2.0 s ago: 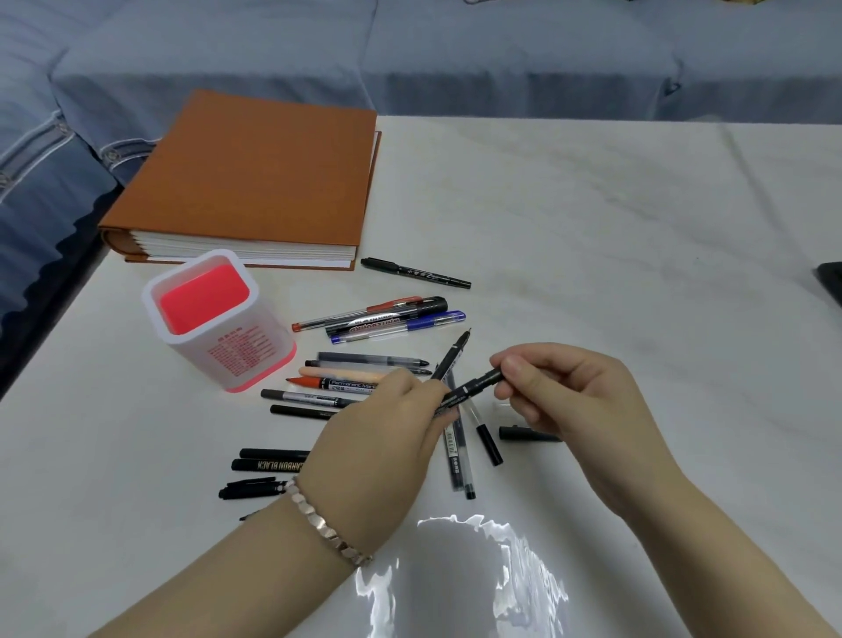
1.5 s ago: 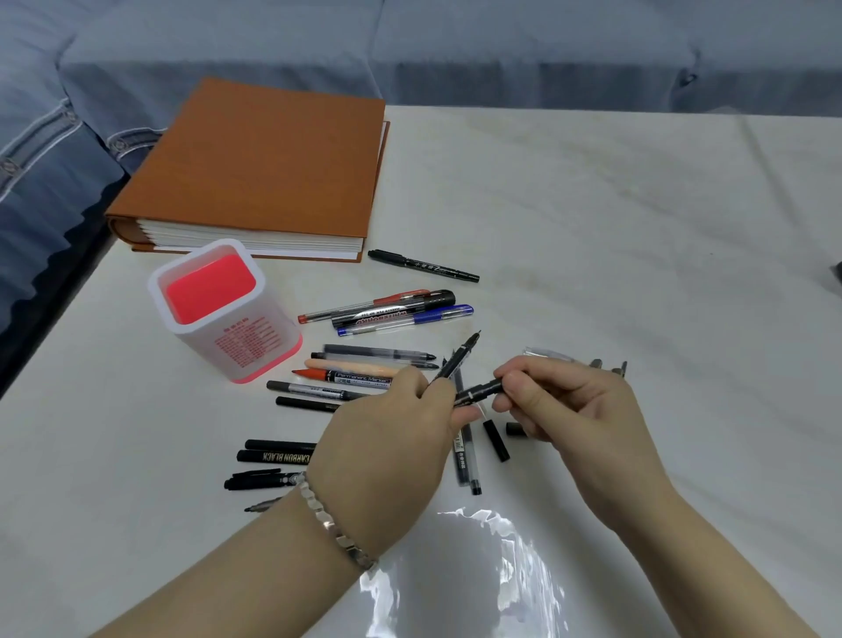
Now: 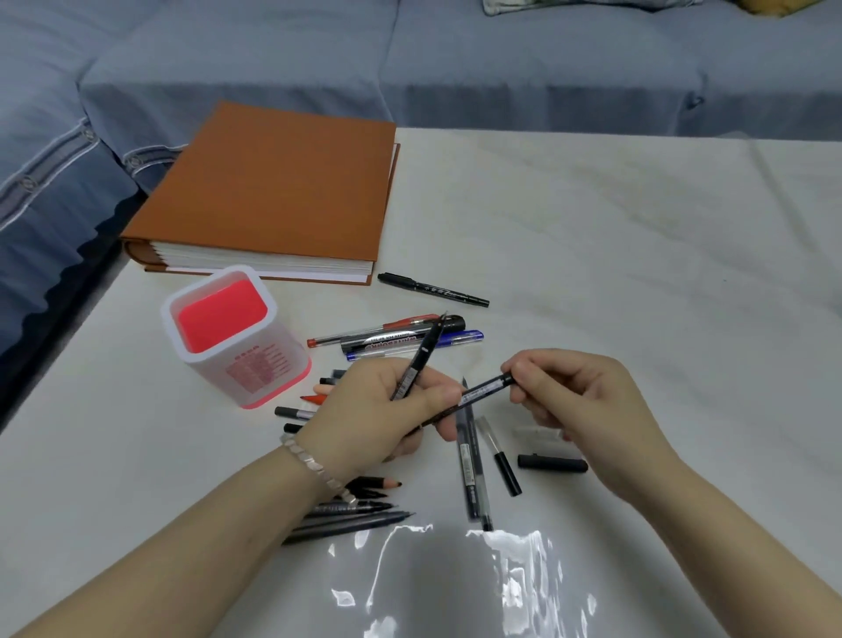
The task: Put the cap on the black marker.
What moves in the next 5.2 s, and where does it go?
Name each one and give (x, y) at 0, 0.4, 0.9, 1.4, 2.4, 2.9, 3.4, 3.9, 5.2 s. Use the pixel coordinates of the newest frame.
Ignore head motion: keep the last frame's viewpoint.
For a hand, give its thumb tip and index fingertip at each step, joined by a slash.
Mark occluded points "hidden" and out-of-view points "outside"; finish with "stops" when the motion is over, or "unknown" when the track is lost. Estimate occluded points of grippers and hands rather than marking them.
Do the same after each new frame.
black twin-tip marker: (458, 404) (424, 384) (392, 365) stops
black twin-tip marker: (416, 364) (401, 332) (439, 306) (468, 408) (442, 402) (449, 386) (466, 391) (458, 404) (446, 469)
black marker with white lettering: (434, 291) (428, 289) (479, 306) (505, 449) (456, 415) (471, 417) (484, 428) (475, 429) (479, 475)
small black marker cap: (504, 380) (476, 373) (450, 365) stops
small black marker cap: hidden hidden hidden (552, 396) (518, 365) (527, 381) (522, 403) (505, 409) (505, 457)
left hand: (453, 384)/(462, 400) (408, 335)/(402, 336) (446, 295)/(456, 277) (517, 415)/(539, 435) (449, 414)/(461, 458) (466, 410)/(474, 433) (486, 433)/(485, 447) (473, 423)/(465, 454) (470, 486)/(469, 489)
right hand: (508, 361)/(498, 377) (471, 291)/(473, 277) (520, 328)/(519, 340) (543, 392)/(529, 411) (512, 357)/(500, 357) (526, 366)/(510, 370) (520, 399)/(494, 401) (491, 397)/(475, 420) (508, 450)/(482, 456)

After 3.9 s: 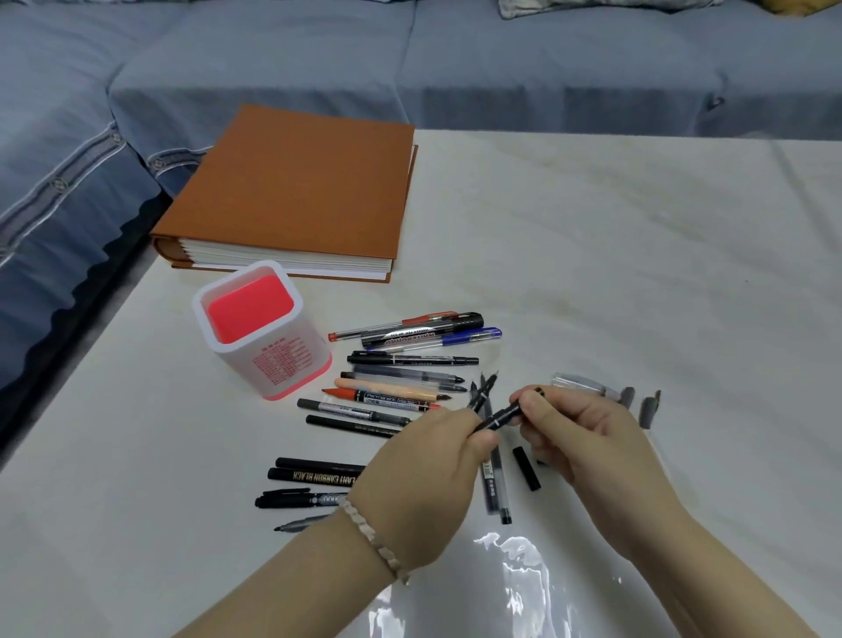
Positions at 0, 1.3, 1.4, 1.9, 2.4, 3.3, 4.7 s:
black twin-tip marker: (480, 396) (468, 459) (459, 463) (412, 405) (307, 426) (329, 475) (451, 432)
black marker with white lettering: (497, 420) (501, 464) (493, 467) (437, 423) (458, 331) (429, 348) (429, 348)
black twin-tip marker: (316, 500) (316, 500) (316, 500) (316, 500) (316, 500) (340, 486) (540, 448)
small black marker cap: (526, 401) (526, 449) (518, 452) (459, 419) (511, 339) (488, 353) (488, 353)
left hand: (495, 415)/(486, 446) (492, 477)/(491, 480) (482, 475)/(487, 478) (426, 429)/(428, 430) (325, 434)/(327, 444) (345, 469)/(350, 448) (496, 447)/(485, 467)
right hand: (513, 390)/(497, 412) (530, 441)/(504, 447) (519, 443)/(496, 451) (451, 412)/(447, 424) (511, 331)/(500, 338) (496, 421)/(471, 429) (582, 412)/(575, 412)

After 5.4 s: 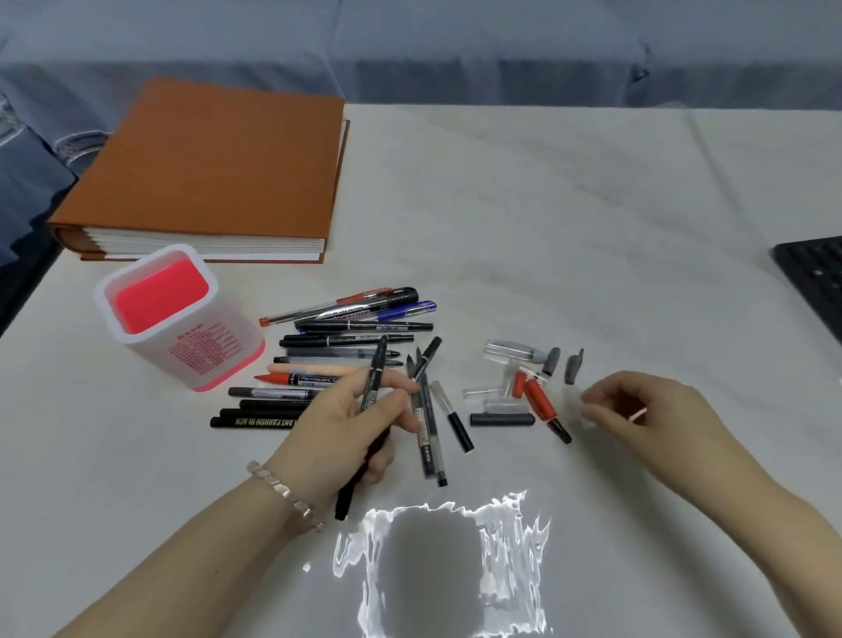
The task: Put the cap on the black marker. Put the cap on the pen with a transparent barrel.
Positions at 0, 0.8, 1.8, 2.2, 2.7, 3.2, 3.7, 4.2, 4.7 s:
black twin-tip marker: (364, 414) (373, 410) (405, 423) (410, 410) (322, 442) (309, 306) (340, 353) stops
black twin-tip marker: (412, 378) (390, 354) (426, 357) (411, 361) (325, 428) (349, 293) (382, 261) stops
small black marker cap: (433, 346) (408, 314) (479, 306) (443, 316) (437, 297) (433, 283) (429, 271) stops
small black marker cap: hidden (494, 351) (445, 407) (453, 390) hidden hidden hidden hidden hidden
gray translucent pen: (343, 353) (343, 353) (343, 353) (343, 353) (343, 353) (343, 353) (343, 353) (375, 328) (392, 374)
small clear pen cap: (480, 392) (480, 392) (480, 392) (480, 392) (480, 392) (480, 392) (480, 392) (489, 387) (500, 381)
left hand: (407, 388)/(421, 387) (399, 402)/(422, 403) (430, 428)/(417, 433) (420, 400)/(446, 372) (346, 448)/(347, 423) (288, 402)/(301, 392) (358, 344)/(360, 335) (368, 326)/(377, 327) (380, 382)/(403, 382)
right hand: (579, 406)/(578, 411) (494, 346)/(481, 343) (447, 391)/(431, 403) (457, 365)/(445, 391) (407, 453)/(352, 399) (373, 303)/(369, 266) (525, 397)/(509, 392) (468, 385)/(463, 369) (496, 363)/(470, 356)

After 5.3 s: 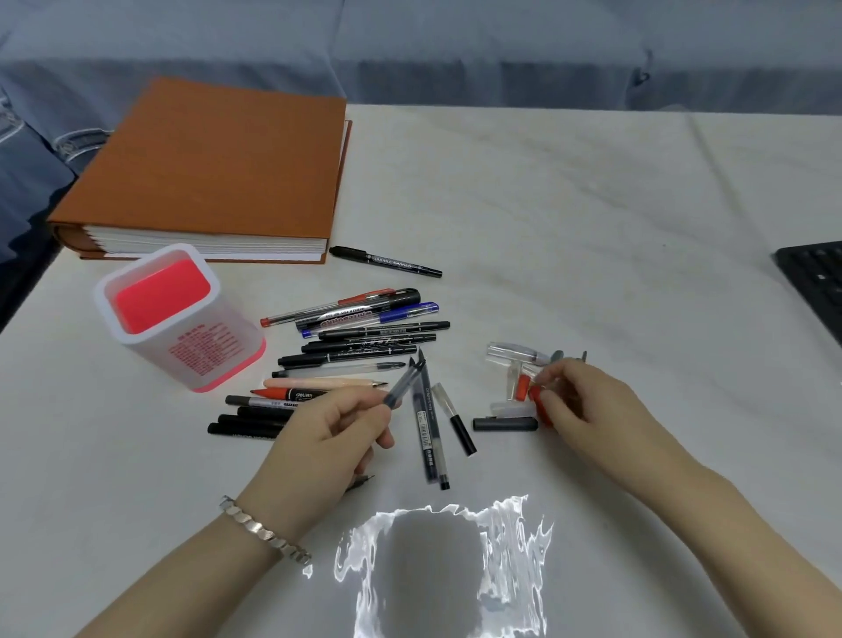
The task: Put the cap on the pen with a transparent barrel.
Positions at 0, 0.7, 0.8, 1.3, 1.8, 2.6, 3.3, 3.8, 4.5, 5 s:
gray translucent pen: (395, 393) (402, 396) (402, 399) (420, 404) (412, 408) (438, 444) (351, 311) (378, 331) stops
frosted pen cap: (512, 408) (510, 378) (510, 374) (508, 343) (500, 371) (461, 441) (392, 305) (418, 335) stops
pen with transparent barrel: (339, 370) (339, 370) (339, 370) (339, 370) (339, 370) (339, 370) (339, 370) (339, 370) (374, 343) (403, 401)
small clear pen cap: (487, 387) (472, 390) (472, 390) (472, 390) (472, 390) (472, 390) (472, 390) (472, 390) (498, 370) (491, 378)
left hand: (383, 404)/(403, 399) (393, 404)/(410, 398) (394, 407)/(411, 399) (411, 414)/(431, 411) (407, 417)/(429, 416) (446, 433)/(444, 467) (331, 355)/(349, 355) (325, 365)/(340, 353) (370, 352)/(367, 359) (405, 416)/(424, 391)
right hand: (538, 389)/(525, 392) (499, 393)/(488, 384) (497, 392)/(487, 385) (515, 335)/(512, 313) (482, 371)/(479, 352) (443, 442)/(428, 428) (405, 299)/(390, 287) (469, 389)/(465, 374) (500, 375)/(494, 369) (503, 375)/(486, 375)

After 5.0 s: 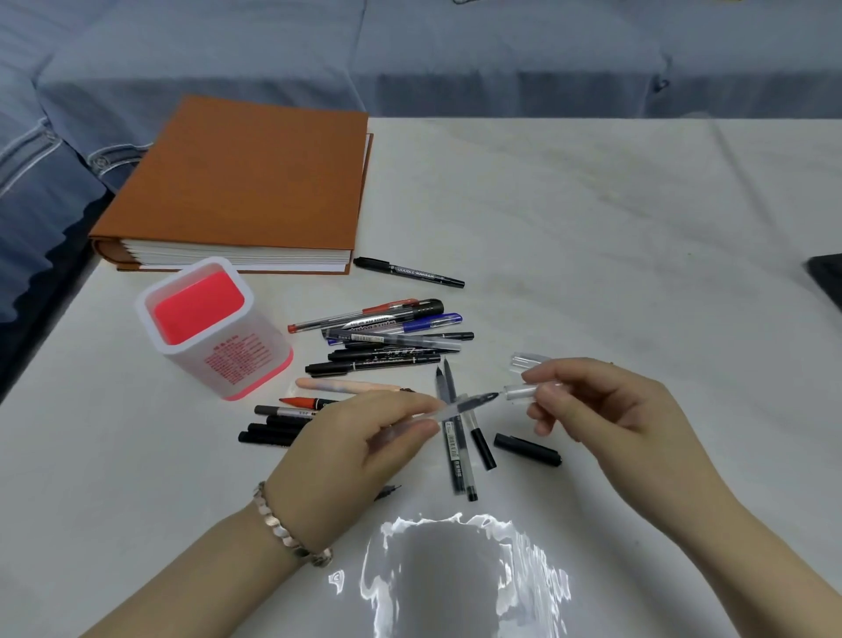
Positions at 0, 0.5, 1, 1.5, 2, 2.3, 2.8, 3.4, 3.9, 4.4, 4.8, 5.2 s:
pen with transparent barrel: (437, 414) (442, 412) (478, 427) (499, 455) (376, 408) (423, 402) (434, 413) (472, 424) (450, 430) (381, 344) (320, 385) (320, 385)
small clear pen cap: (522, 392) (536, 388) (532, 407) (525, 451) (518, 435) (514, 427) stops
clear pen cap: hidden hidden hidden (573, 386) (572, 380) (571, 377) (570, 372) (535, 402) (501, 422) (425, 340) (420, 389) hidden
peach fountain pen: (353, 385) (353, 385) (353, 385) (353, 385) (353, 385) (353, 385) (353, 385) (353, 385) (353, 385) (366, 388) (410, 364) (428, 389)
clear fountain pen cap with gray end: (534, 362) (534, 362) (534, 362) (534, 362) (534, 362) (534, 362) (534, 362) (534, 362) (534, 362) (534, 362) (534, 362) (548, 343)
left hand: (437, 428)/(453, 403) (446, 419)/(458, 393) (470, 431)/(492, 429) (499, 452)/(501, 444) (372, 399)/(388, 436) (420, 405)/(437, 403) (436, 416)/(454, 411) (474, 434)/(494, 408) (442, 429)/(446, 410) (366, 367)/(368, 367) (411, 360)/(412, 367) (427, 393)/(436, 395)
right hand: (533, 388)/(517, 388) (535, 386)/(526, 374) (534, 416)/(519, 416) (523, 447)/(500, 451) (580, 402)/(556, 397) (557, 378)/(539, 378) (562, 376)/(564, 380) (536, 391)/(519, 399) (497, 421)/(474, 426) (426, 331)/(412, 307) (578, 357)/(563, 343) (561, 343)/(547, 347)

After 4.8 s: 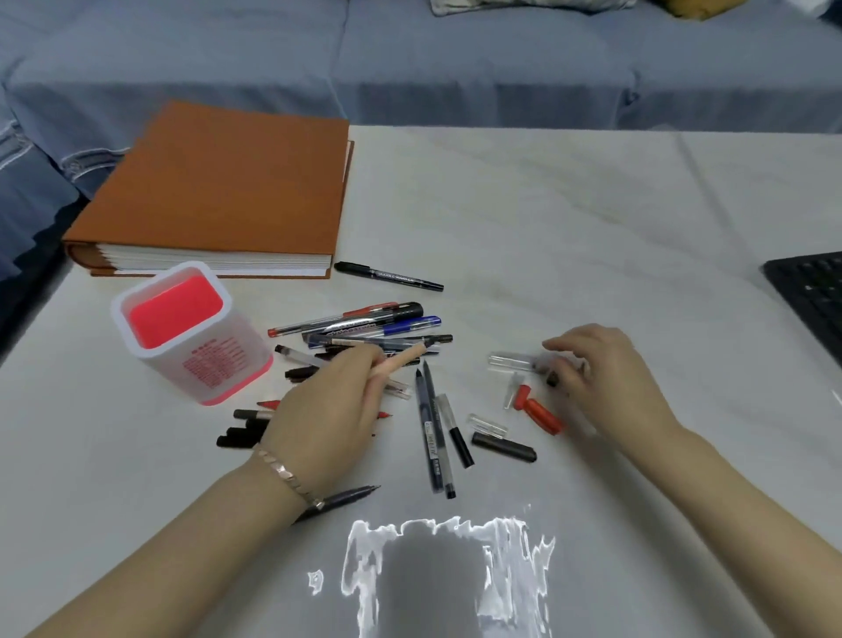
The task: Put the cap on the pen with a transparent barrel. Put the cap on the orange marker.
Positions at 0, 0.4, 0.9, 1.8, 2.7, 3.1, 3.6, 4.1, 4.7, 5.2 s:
peach fountain pen: (388, 364) (404, 388) (413, 410) (367, 396) (334, 373) (324, 368) (302, 357) stops
clear fountain pen cap with gray end: (518, 363) (523, 343) (505, 380) (431, 386) (377, 394) hidden hidden hidden hidden hidden
orange twin-tip marker: (276, 405) (276, 405) (276, 405) (276, 405) (332, 410) (354, 352) (359, 368) (374, 378) (403, 358) (416, 331)
long orange marker cap: (542, 416) (542, 416) (542, 416) hidden (538, 413) (518, 366) (504, 382) (474, 409) (482, 412) hidden
left hand: (389, 361)/(391, 368) (405, 392)/(413, 394) (426, 420)/(434, 416) (359, 403)/(362, 383) (344, 396)/(338, 388) (367, 330)/(379, 328) (365, 354)/(369, 342) (403, 371)/(406, 355) (430, 368)/(440, 359) (401, 340)/(419, 364)
right hand: (552, 356)/(537, 343) (536, 343)/(522, 348) (530, 368)/(495, 377) (415, 384)/(396, 386) (536, 407)/(542, 412) (505, 371)/(498, 351) (494, 383)/(498, 359) (448, 407)/(439, 408) (463, 406)/(453, 442) (531, 401)/(523, 396)

